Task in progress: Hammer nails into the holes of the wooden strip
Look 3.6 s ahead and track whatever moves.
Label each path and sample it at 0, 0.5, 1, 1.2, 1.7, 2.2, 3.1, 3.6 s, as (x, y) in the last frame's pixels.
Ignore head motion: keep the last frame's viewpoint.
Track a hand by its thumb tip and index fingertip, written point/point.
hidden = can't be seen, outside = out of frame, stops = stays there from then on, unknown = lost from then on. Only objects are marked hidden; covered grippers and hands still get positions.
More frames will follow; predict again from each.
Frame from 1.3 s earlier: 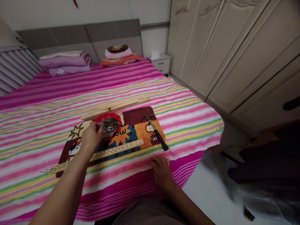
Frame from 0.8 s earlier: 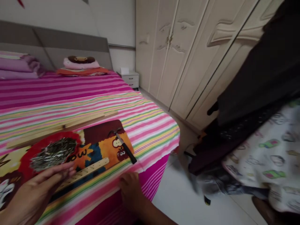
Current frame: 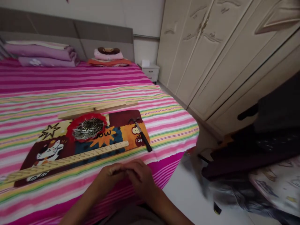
claw hammer with black handle: (142, 133) (142, 133) (142, 133) (142, 133) (142, 133) (140, 132) (137, 154) (132, 151)
left hand: (127, 173)/(129, 174) (118, 159)/(120, 156) (120, 152)/(121, 146) (121, 151)/(122, 145) (120, 148)/(122, 146) (120, 147)/(122, 148) stops
right hand: (129, 170)/(122, 169) (126, 143)/(124, 144) (123, 142)/(120, 144) (123, 142)/(121, 144) (121, 144)/(119, 146) (139, 134)/(139, 130) (135, 152)/(128, 142) (133, 154)/(125, 140)

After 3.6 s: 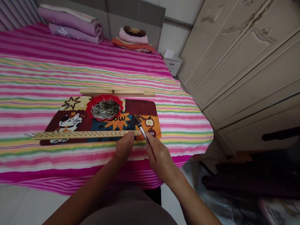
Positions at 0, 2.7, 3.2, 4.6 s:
claw hammer with black handle: (148, 142) (153, 128) stops
right hand: (148, 145)/(143, 130) (145, 163)/(139, 159) (145, 162)/(140, 160) (142, 131)/(140, 132)

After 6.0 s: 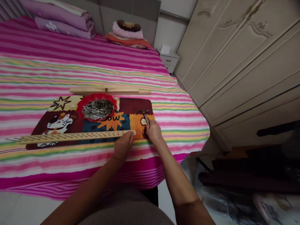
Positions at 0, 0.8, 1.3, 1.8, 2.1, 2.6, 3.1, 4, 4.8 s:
claw hammer with black handle: (149, 124) (148, 150) (146, 150) (155, 126) (156, 128) (156, 130) stops
wooden strip with holes and nails: (80, 136) (77, 136) (76, 137) (78, 136) (80, 136) (87, 138) (77, 157) (71, 166) (103, 157)
left hand: (132, 134)/(133, 135) (133, 134)/(133, 136) (134, 134)/(133, 136) (133, 135)/(133, 133) (125, 145)/(126, 142) (103, 148)/(102, 146) (71, 158)/(80, 153) (69, 160)/(83, 158) (71, 162)/(84, 164)
right hand: (148, 125)/(147, 124) (146, 148)/(141, 137) (144, 147)/(139, 135) (155, 129)/(155, 121) (149, 130)/(148, 123) (134, 141)/(129, 132) (121, 176)/(116, 169) (129, 136)/(126, 134) (156, 137)/(155, 140)

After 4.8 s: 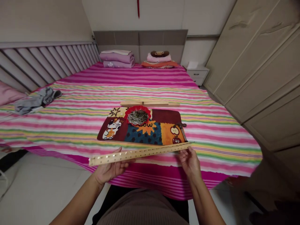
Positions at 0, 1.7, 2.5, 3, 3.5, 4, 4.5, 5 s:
wooden strip with holes and nails: (143, 153) (145, 138) stops
left hand: (123, 151)/(131, 155) (108, 142)/(108, 139) (111, 138)/(111, 136) (110, 138)/(110, 136) (120, 121)/(121, 120) (134, 121)/(134, 121) (132, 122)/(133, 122) (130, 116)/(131, 115)
right hand: (187, 144)/(186, 148) (179, 141)/(180, 144) (179, 141)/(178, 144) (178, 141)/(177, 144) (184, 147)/(186, 152) (186, 152)/(188, 155) (183, 154)/(184, 156) (182, 156)/(184, 158)

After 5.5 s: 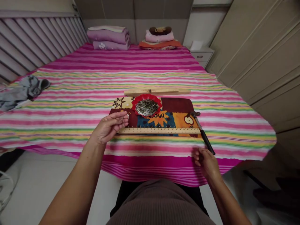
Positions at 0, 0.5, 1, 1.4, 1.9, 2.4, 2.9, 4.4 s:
claw hammer with black handle: (202, 130) (202, 129) (203, 130) (218, 131) (181, 135) (137, 139) (135, 138) (205, 129)
small metal nail: (127, 114) (110, 132) (117, 131) (117, 131) (119, 131) (120, 131) (120, 130) hidden
left hand: (124, 120)/(126, 113) (110, 133)/(108, 133) (117, 130)/(114, 131) (118, 130)/(115, 131) (119, 131)/(119, 132) (119, 132)/(120, 133) (119, 132)/(120, 133) (140, 113)/(141, 112)
right hand: (197, 148)/(199, 150) (203, 142)/(203, 142) (201, 137)/(204, 135) (207, 141)/(212, 141) (177, 148)/(174, 142) (141, 151)/(133, 138) (138, 149)/(132, 136) (205, 137)/(206, 131)

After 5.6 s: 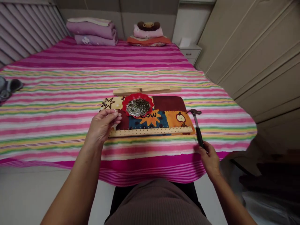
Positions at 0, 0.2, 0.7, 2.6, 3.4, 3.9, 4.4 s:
claw hammer with black handle: (198, 128) (197, 128) (198, 129) (201, 125) (128, 142) (126, 143) (179, 119)
small metal nail: (119, 113) (98, 128) (109, 136) (115, 132) hidden hidden hidden
left hand: (117, 113)/(114, 112) (99, 128)/(95, 128) (109, 137)/(106, 137) (114, 134)/(115, 133) (114, 136)/(116, 135) (114, 136)/(116, 135) (113, 137)/(113, 135)
right hand: (200, 146)/(200, 141) (199, 146)/(200, 141) (198, 146)/(201, 141) (200, 132)/(202, 127) (136, 152)/(129, 142) (133, 152)/(125, 140) (182, 134)/(181, 123)

